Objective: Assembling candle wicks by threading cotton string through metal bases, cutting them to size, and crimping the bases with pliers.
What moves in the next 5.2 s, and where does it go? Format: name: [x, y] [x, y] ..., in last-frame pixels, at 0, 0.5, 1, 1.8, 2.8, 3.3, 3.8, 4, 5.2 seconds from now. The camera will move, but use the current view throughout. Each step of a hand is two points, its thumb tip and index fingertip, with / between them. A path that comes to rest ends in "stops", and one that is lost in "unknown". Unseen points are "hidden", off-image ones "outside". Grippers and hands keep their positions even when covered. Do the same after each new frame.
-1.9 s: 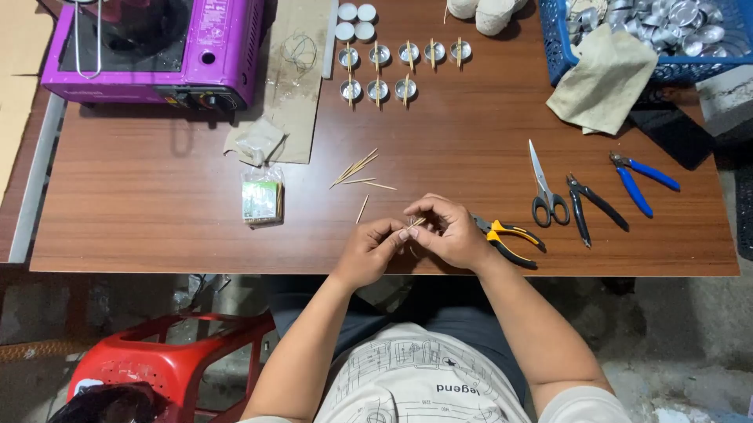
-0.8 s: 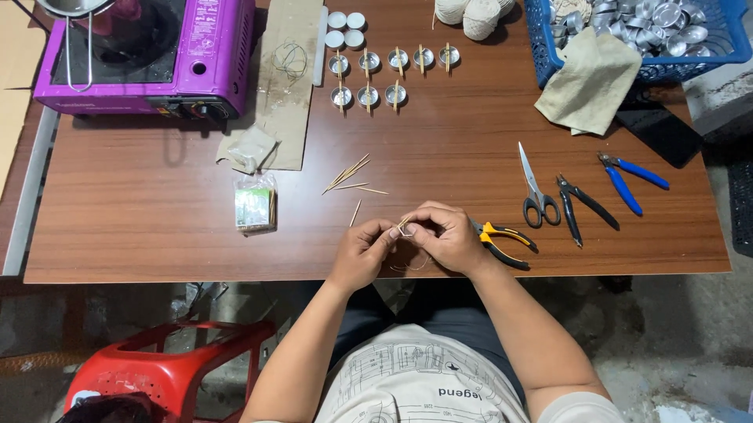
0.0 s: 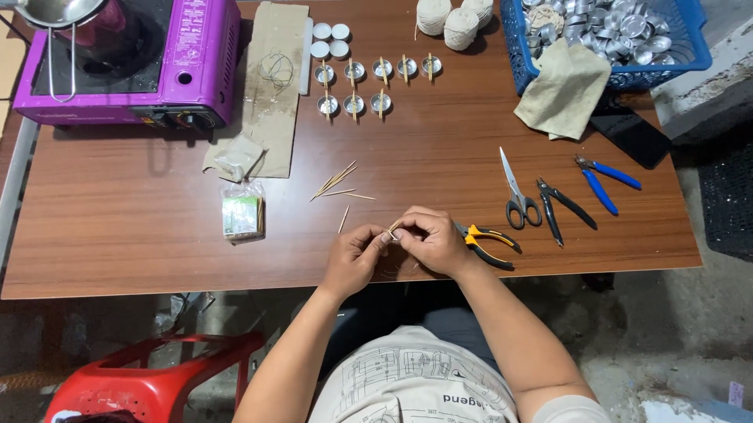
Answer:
black-handled scissors: [518, 196] [518, 196] [518, 196] [518, 196] [518, 196] [518, 196] [517, 184] [516, 189] [412, 279]
length of white wick string: hidden hidden hidden hidden [402, 239] [403, 239] [418, 234] stops
loop of thin copper wire: hidden hidden hidden hidden [403, 259] [410, 256] [421, 227] [418, 226] [417, 221]
right hand: [393, 230]/[393, 232] [397, 229]/[403, 236] [404, 230]/[406, 235] [405, 231]/[405, 235] [405, 225]/[403, 227] [407, 222]/[404, 219] [517, 197]/[518, 182] [517, 213]/[521, 190] [409, 306]/[401, 278]

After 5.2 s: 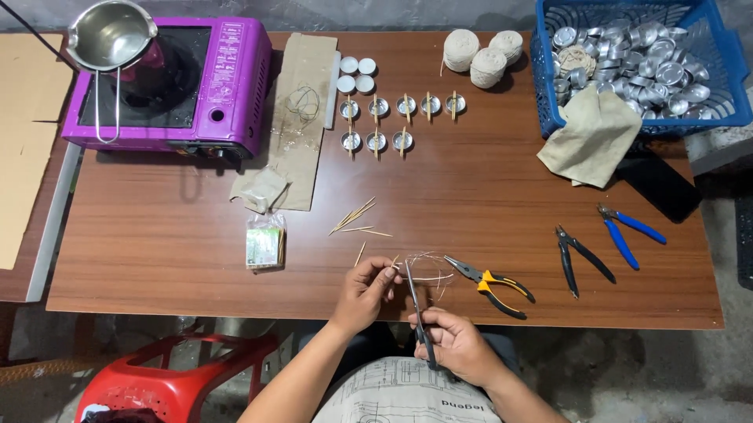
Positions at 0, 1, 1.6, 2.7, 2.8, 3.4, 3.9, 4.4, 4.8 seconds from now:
toothpick wick holder: [393, 263] [394, 265] [394, 263] [382, 253] [383, 253] [381, 250] [383, 252] [391, 264] [392, 264]
left hand: [390, 271]/[395, 270] [392, 272]/[396, 271] [392, 271]/[395, 272] [379, 265]/[386, 242] [381, 265]/[390, 249] [378, 263]/[384, 252] [381, 264]/[384, 261] [388, 272]/[392, 270] [389, 273]/[393, 271]
right hand: [415, 352]/[409, 320] [414, 340]/[406, 318] [417, 338]/[408, 316] [426, 346]/[414, 326] [427, 345]/[415, 326] [426, 341]/[413, 323] [425, 337]/[412, 317] [418, 339]/[407, 316] [416, 335]/[406, 313]

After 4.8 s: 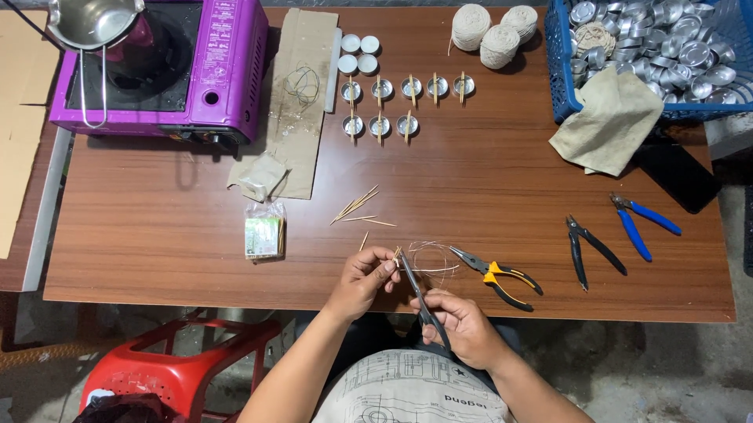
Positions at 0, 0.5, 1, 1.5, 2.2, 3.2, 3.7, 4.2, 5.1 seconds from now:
black-handled scissors: [422, 305] [423, 306] [441, 298] [512, 216] [508, 223] stops
toothpick wick holder: [395, 255] [395, 254] [391, 254] [398, 267] [406, 286] [411, 278] [416, 274] [419, 279] [407, 288]
left hand: [393, 265]/[397, 262] [393, 264]/[397, 263] [388, 262]/[392, 261] [394, 274]/[400, 270] [402, 285]/[407, 282] [405, 278]/[411, 281] [410, 280]/[414, 280] [405, 280]/[411, 281] [398, 271]/[395, 252]
right hand: [420, 329]/[410, 306] [419, 327]/[410, 303] [438, 333]/[429, 292] [515, 240]/[513, 226] [415, 302]/[407, 285] [413, 282]/[408, 280] [420, 274]/[416, 273] [422, 278]/[420, 279] [408, 287]/[405, 284]

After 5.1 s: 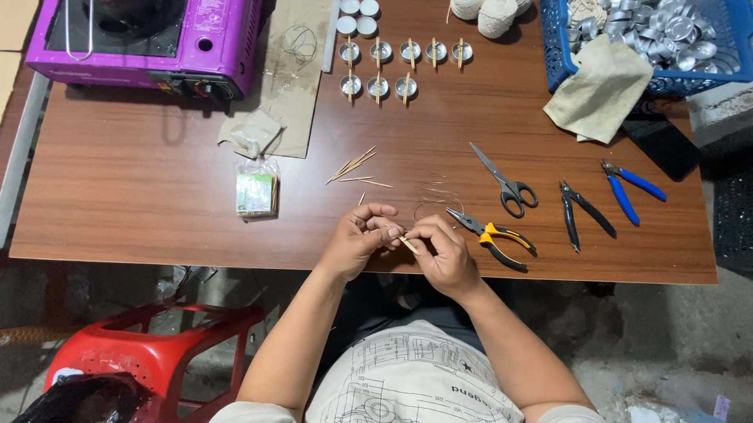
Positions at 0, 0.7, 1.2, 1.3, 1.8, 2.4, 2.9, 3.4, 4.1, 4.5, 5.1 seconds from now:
toothpick wick holder: [407, 243] [410, 233] [413, 235] [414, 235] [412, 233] [410, 229] [411, 227] [415, 229] stops
left hand: [397, 229]/[394, 212] [401, 228]/[396, 218] [403, 229]/[396, 221] [402, 229]/[395, 220] [400, 228]/[395, 219] [398, 232]/[393, 225] [400, 230]/[398, 223] [406, 231]/[409, 232] [413, 239]/[411, 234] stops
right hand: [410, 238]/[407, 236] [406, 239]/[408, 229] [405, 238]/[408, 229] [406, 236]/[409, 229] [408, 238]/[414, 220] [416, 232]/[417, 227] [421, 226]/[418, 225] [425, 224]/[423, 225] [427, 224]/[423, 218] [425, 229]/[421, 226] [423, 231]/[422, 231]

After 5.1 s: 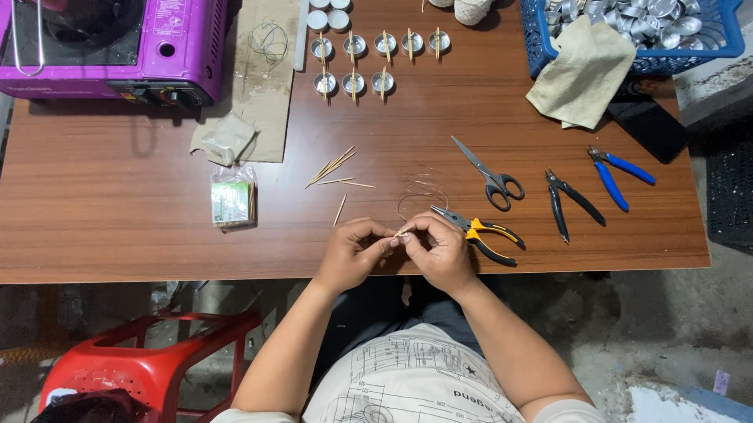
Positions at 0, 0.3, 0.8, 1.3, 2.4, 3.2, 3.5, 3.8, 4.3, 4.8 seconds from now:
yellow and black needle-nose pliers: [478, 230] [478, 230] [478, 230] [476, 229] [447, 284] [435, 281] [437, 282] [439, 282] [448, 282] [449, 282]
toothpick wick holder: [400, 234] [404, 236] [401, 235] [391, 231] [391, 242] [389, 244] [394, 246] [397, 248] [404, 255] [401, 255]
left hand: [395, 240]/[396, 234] [397, 244]/[399, 239] [396, 247]/[397, 242] [390, 241]/[390, 236] [388, 246]/[389, 245] [386, 247]/[387, 244] [390, 248]/[390, 245] [390, 248]/[391, 246] [395, 253]/[397, 249] [386, 252]/[387, 246]
right hand: [404, 232]/[403, 232] [408, 235]/[407, 238] [406, 237]/[404, 233] [475, 249]/[485, 231] [463, 281]/[445, 284] [450, 286]/[437, 286] [452, 287]/[442, 289] [452, 288]/[441, 289] [458, 288]/[450, 293] [457, 290]/[453, 296]

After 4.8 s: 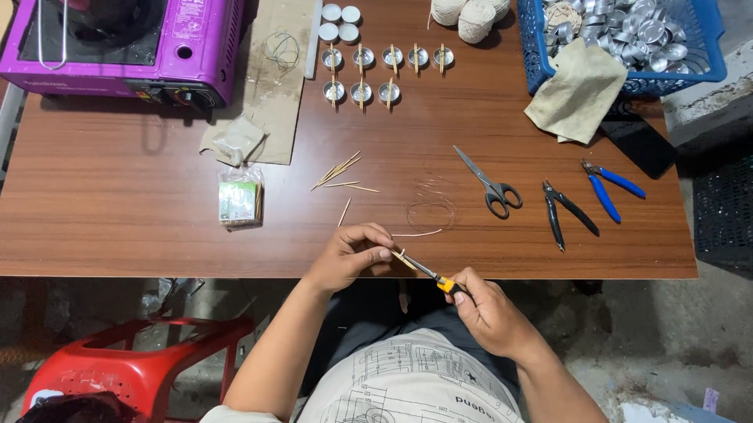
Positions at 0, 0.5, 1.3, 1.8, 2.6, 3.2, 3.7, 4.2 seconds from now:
toothpick wick holder: [402, 258] [406, 248] [407, 254] [402, 255] [410, 252] [403, 249] [399, 245] [393, 245]
left hand: [388, 254]/[390, 248] [394, 266]/[406, 258] [414, 269]/[411, 264] [378, 235]/[388, 234] [415, 276]/[414, 269] [409, 264]/[385, 257] [401, 244]/[398, 241] [385, 240]/[395, 240]
right hand: [457, 293]/[452, 300] [453, 292]/[450, 282] [449, 297]/[444, 285] [448, 296]/[441, 303] [449, 291]/[443, 284] [446, 292]/[437, 290] [444, 297]/[434, 302] [442, 296]/[437, 301]

